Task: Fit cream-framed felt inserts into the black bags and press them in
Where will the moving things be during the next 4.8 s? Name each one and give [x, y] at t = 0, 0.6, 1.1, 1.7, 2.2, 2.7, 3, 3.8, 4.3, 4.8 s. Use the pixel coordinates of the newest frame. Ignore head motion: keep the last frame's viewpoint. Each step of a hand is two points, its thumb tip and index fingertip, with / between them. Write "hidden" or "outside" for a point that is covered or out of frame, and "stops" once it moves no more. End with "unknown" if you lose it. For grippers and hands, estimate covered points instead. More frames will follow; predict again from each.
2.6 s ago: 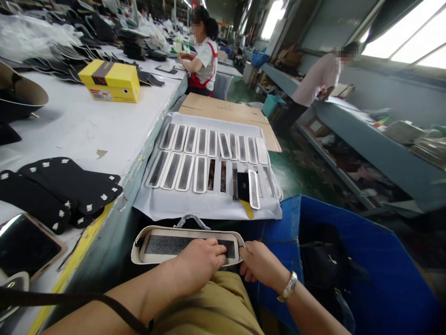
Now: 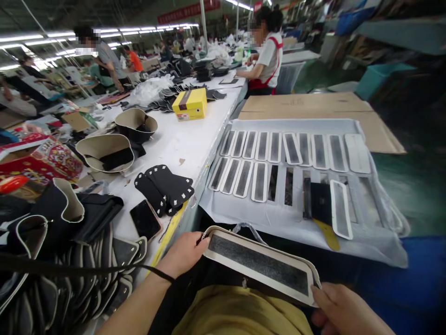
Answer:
black bag with cream lining: [251, 276] [253, 280] [254, 281] stops
left hand: [207, 237]/[203, 244] [208, 237]/[207, 251] [211, 252]/[213, 250] [211, 238]/[203, 252] [213, 236]/[205, 253] [209, 236]/[209, 246] [208, 235]/[209, 246] [207, 238]/[205, 250] [210, 238]/[202, 253] [208, 239]/[207, 247]

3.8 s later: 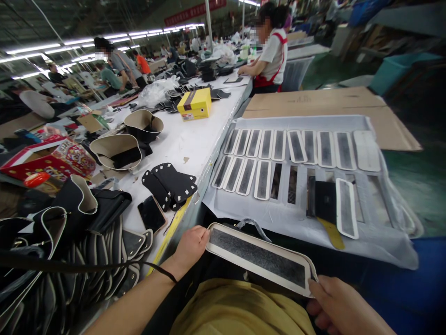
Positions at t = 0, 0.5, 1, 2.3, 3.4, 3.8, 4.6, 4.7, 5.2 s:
cream-framed grey felt insert: [257, 256] [259, 260] [257, 256] [258, 257] [255, 256] [256, 255] [247, 256] stops
left hand: [208, 231]/[206, 243] [211, 231]/[204, 244] [209, 232]/[208, 240] [209, 232]/[206, 236] [215, 239]/[207, 240] [233, 259]/[223, 252] [289, 297]/[300, 292] stops

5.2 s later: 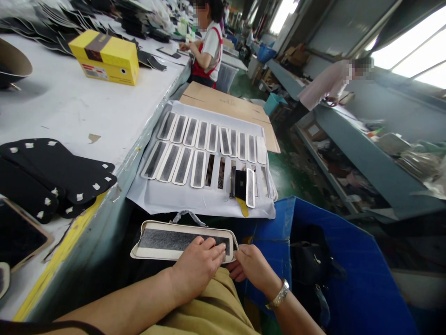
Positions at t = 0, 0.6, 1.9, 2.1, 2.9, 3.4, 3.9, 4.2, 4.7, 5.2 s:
cream-framed grey felt insert: [183, 243] [184, 242] [185, 242] [184, 242] [193, 242] [192, 245] [189, 242] [188, 247] [188, 247] [191, 251]
black bag with cream lining: [182, 257] [182, 258] [184, 257] [183, 257] [187, 263] [187, 257] [187, 262] [187, 272] stops
left hand: [219, 265]/[226, 254] [217, 272]/[225, 253] [219, 270]/[225, 254] [221, 273]/[226, 253] [146, 236]/[134, 236] [145, 236]/[136, 242] [146, 232]/[140, 229] [156, 229]/[163, 225] [182, 236]/[193, 228] [209, 237]/[221, 240]
right hand: [233, 253]/[230, 261] [232, 252]/[230, 260] [231, 243]/[235, 258] [226, 242]/[235, 258] [225, 241]/[232, 259] [223, 244]/[234, 256] [228, 244]/[236, 253] [231, 237]/[227, 231] [230, 234]/[228, 241] [229, 239]/[232, 247]

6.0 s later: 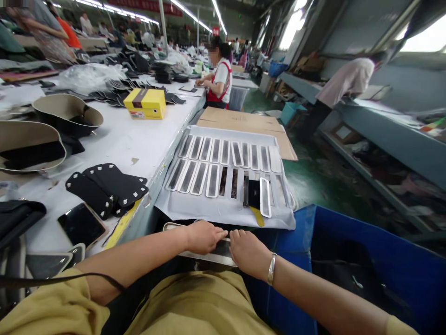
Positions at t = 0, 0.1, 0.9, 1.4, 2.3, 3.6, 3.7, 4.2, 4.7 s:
black bag with cream lining: [201, 264] [201, 263] [201, 263] [198, 261] [194, 259] [191, 255] [191, 255] [191, 255] [195, 254]
left hand: [216, 245]/[228, 236] [214, 243]/[226, 234] [209, 243]/[220, 231] [193, 229]/[205, 228] [181, 225]/[189, 224] [164, 224]/[175, 222] [163, 224]/[176, 224] [163, 227]/[172, 229] [165, 226]/[173, 226]
right hand: [230, 247]/[232, 242] [230, 240]/[230, 240] [219, 233]/[216, 237] [214, 231]/[207, 229] [198, 227]/[193, 229] [180, 223]/[179, 224] [178, 223]/[178, 224] [167, 223]/[167, 228] [169, 218]/[170, 227]

